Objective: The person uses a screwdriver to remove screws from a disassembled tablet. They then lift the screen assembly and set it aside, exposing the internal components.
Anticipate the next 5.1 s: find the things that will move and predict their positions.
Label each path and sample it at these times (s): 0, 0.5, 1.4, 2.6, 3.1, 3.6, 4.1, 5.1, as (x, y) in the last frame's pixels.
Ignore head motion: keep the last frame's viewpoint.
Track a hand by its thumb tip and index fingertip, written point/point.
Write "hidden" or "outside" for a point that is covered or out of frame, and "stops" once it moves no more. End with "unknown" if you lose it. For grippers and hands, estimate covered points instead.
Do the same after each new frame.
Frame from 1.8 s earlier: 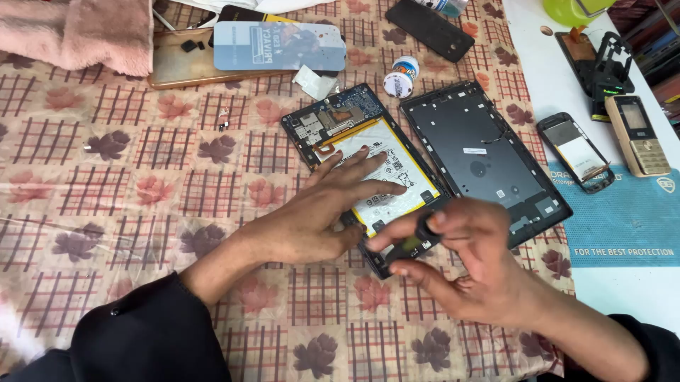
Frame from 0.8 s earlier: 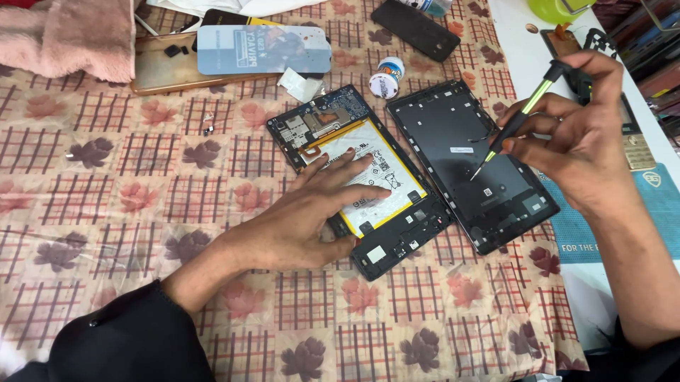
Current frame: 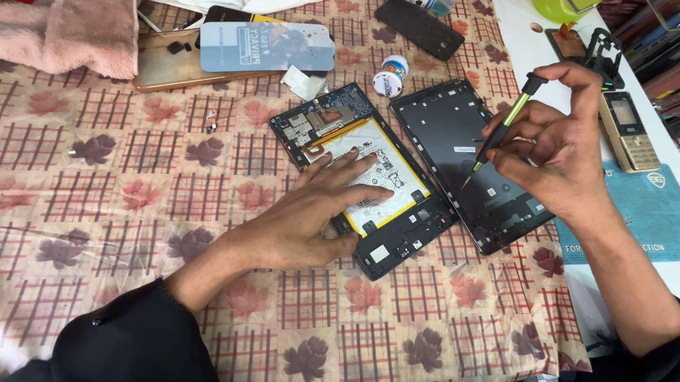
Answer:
black and green screwdriver: (504, 126) (441, 180) (414, 205) (414, 212) (406, 227) (375, 221) (380, 234) (391, 229)
right hand: (496, 154)/(543, 85) (435, 198)/(495, 124) (407, 227)/(465, 167) (405, 235)/(464, 180) (395, 250)/(457, 209) (391, 243)/(411, 213) (366, 255)/(400, 213) (366, 252)/(421, 201)

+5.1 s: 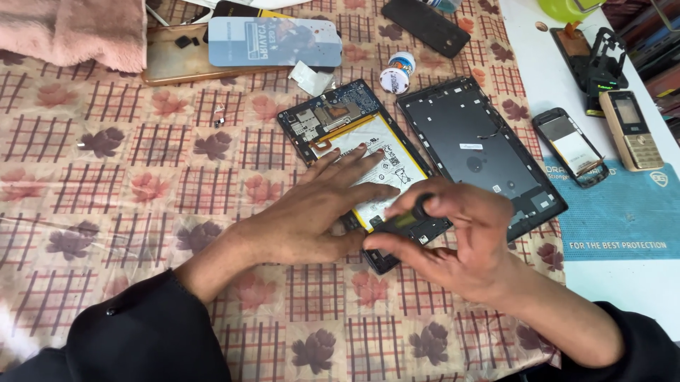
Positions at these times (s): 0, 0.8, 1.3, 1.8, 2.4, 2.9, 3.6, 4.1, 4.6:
black and green screwdriver: (399, 222) (400, 225) (518, 120) (516, 122) (513, 127) (474, 173) (464, 177) (466, 183) (462, 189)
left hand: (366, 247)/(389, 191) (360, 247)/(389, 192) (382, 244)/(397, 195) (377, 247)/(404, 189) (370, 243)/(401, 199) (369, 245)/(399, 198) (370, 243)/(396, 193) (375, 244)/(397, 206) (373, 244)/(395, 215)
right hand: (374, 245)/(430, 193) (375, 240)/(432, 206) (504, 142)/(567, 70) (501, 150)/(558, 89) (500, 153)/(559, 93) (460, 190)/(538, 133) (449, 197)/(519, 153) (449, 203)/(522, 159) (445, 212)/(514, 164)

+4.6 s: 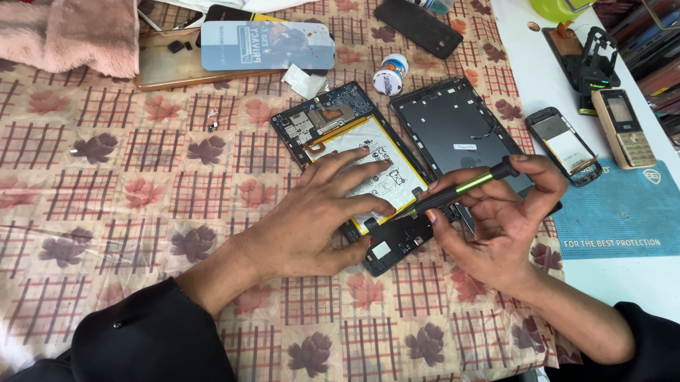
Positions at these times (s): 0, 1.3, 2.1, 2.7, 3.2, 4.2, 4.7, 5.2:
black and green screwdriver: (454, 191) (452, 191) (452, 193) (452, 195) (448, 199) (442, 194) (408, 184) (427, 193)
left hand: (365, 247)/(388, 217) (364, 240)/(380, 213) (365, 240)/(380, 216) (367, 241)/(381, 218) (367, 240)/(382, 224) (365, 242)/(381, 217) (366, 243)/(380, 184) (373, 251)/(387, 200)
right hand: (437, 214)/(505, 165) (438, 213)/(507, 166) (438, 215)/(507, 169) (437, 215)/(507, 170) (436, 218)/(504, 176) (437, 212)/(496, 167) (413, 204)/(437, 168) (402, 207)/(473, 151)

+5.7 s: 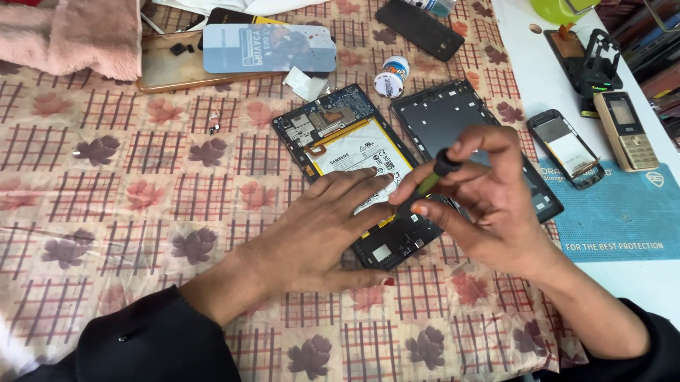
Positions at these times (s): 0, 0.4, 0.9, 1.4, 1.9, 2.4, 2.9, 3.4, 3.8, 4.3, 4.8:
black and green screwdriver: (422, 189) (426, 188) (456, 155) (481, 141) (503, 140) (494, 139) (493, 137) (480, 153) (492, 141) stops
opened tablet with exposed white battery: (363, 176) (363, 176) (357, 172) (348, 177) (333, 189) (351, 177) stops
left hand: (381, 282)/(390, 208) (382, 292)/(387, 206) (337, 289)/(385, 207) (402, 293)/(412, 243) (311, 305)/(370, 225) (362, 278)/(377, 200) (369, 276)/(375, 202) (371, 274)/(372, 204) (374, 273)/(373, 205) (375, 274)/(377, 216) (377, 274)/(383, 222)
right hand: (418, 205)/(444, 154) (410, 203)/(464, 155) (458, 165)/(511, 107) (481, 144)/(550, 85) (502, 154)/(541, 90) (495, 153)/(526, 97) (495, 146)/(543, 91) (478, 158)/(521, 105) (494, 151)/(532, 98) (492, 148)/(545, 97) (497, 148)/(538, 94)

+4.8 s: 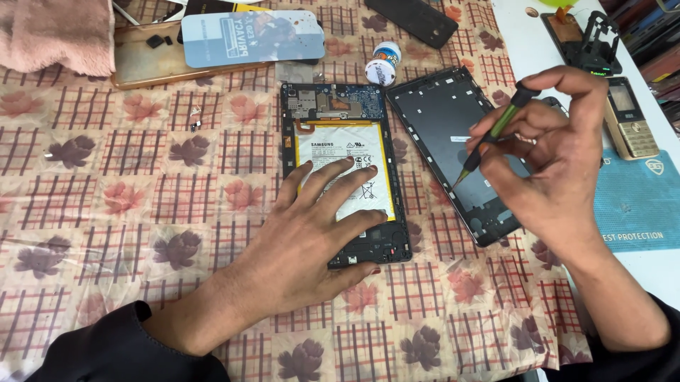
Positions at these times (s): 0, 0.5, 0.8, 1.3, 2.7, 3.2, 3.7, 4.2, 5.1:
black and green screwdriver: (491, 136) (489, 133) (499, 129) (439, 187) (424, 201) (430, 220) (438, 204) (421, 218) (511, 173)
left hand: (371, 275)/(376, 221) (371, 275)/(377, 221) (371, 275)/(377, 221) (371, 277)/(379, 224) (372, 279)/(379, 235) (367, 279)/(377, 235) (369, 281)/(381, 246) (370, 281)/(381, 246) (366, 285)/(379, 258)
right hand: (493, 142)/(536, 85) (491, 143)/(534, 85) (502, 140)/(554, 91) (436, 194)/(486, 131) (430, 215)/(458, 160) (422, 230)/(488, 181) (426, 226)/(501, 159) (422, 242)/(453, 200) (511, 191)/(549, 112)

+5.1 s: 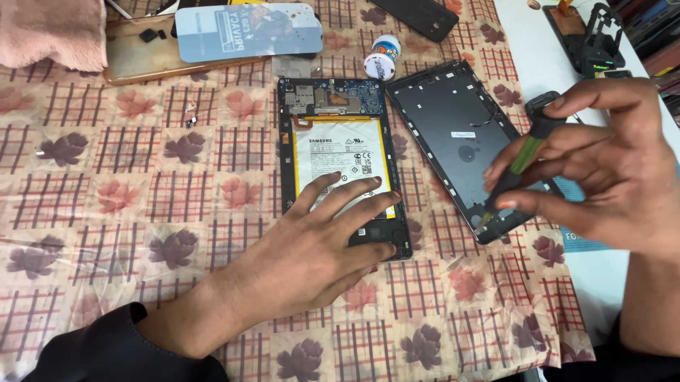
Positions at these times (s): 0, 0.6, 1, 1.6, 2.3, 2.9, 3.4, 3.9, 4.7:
black and green screwdriver: (515, 170) (507, 146) (517, 143) (444, 184) (441, 184) (439, 187) (438, 187) (439, 186) (446, 186)
right hand: (515, 188)/(556, 107) (517, 160)/(537, 91) (519, 156)/(563, 80) (439, 196)/(475, 121) (436, 198)/(475, 129) (435, 203)/(472, 131) (434, 202)/(470, 130) (435, 201)/(473, 130) (439, 199)/(483, 127)

